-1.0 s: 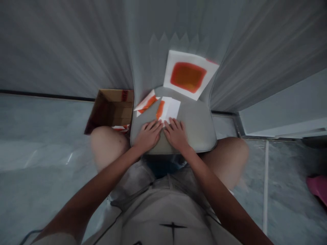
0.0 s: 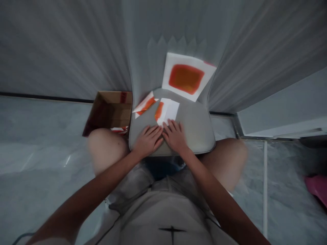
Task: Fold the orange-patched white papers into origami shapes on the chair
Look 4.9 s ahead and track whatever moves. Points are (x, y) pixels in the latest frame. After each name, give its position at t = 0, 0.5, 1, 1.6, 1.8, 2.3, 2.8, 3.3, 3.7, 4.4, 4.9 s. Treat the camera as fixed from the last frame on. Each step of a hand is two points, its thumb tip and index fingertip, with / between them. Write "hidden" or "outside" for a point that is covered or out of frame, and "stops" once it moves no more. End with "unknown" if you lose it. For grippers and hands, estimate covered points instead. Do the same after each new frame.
partly folded white paper with orange edge: (167, 113) (167, 113) (167, 113) (167, 113) (167, 113) (167, 119) (169, 123) stops
left hand: (161, 138)/(164, 129) (163, 140)/(164, 129) (165, 141)/(165, 129) (161, 139)/(165, 128) (162, 139)/(164, 128) (167, 135)/(173, 128) (172, 125)/(175, 116) (166, 114)/(171, 111) (165, 114)/(171, 106) (166, 115)/(172, 109) (166, 115)/(173, 110)
right hand: (163, 132)/(163, 123) (163, 132)/(163, 123) (163, 132)/(162, 122) (172, 129)/(173, 120) (172, 130)/(175, 122) (181, 122)/(180, 120) (175, 109)/(174, 109) (175, 113)/(172, 110) (173, 115)/(169, 111) (173, 115)/(169, 112) (173, 116)/(169, 114)

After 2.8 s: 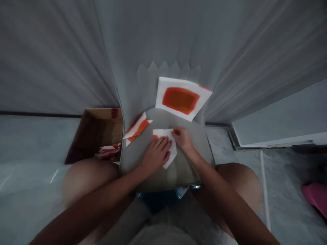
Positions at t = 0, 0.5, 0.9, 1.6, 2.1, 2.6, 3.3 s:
left hand: (169, 152)/(171, 142) (162, 140)/(167, 135) (161, 138)/(167, 130) (161, 139)/(168, 132) (161, 140)/(169, 133) (161, 140)/(168, 133) (158, 134)/(155, 132)
right hand: (172, 132)/(170, 131) (172, 139)/(168, 134) (170, 141)/(165, 136) (170, 141)/(165, 137) (170, 141)/(165, 138) (176, 147)/(170, 142) (169, 131)/(167, 128)

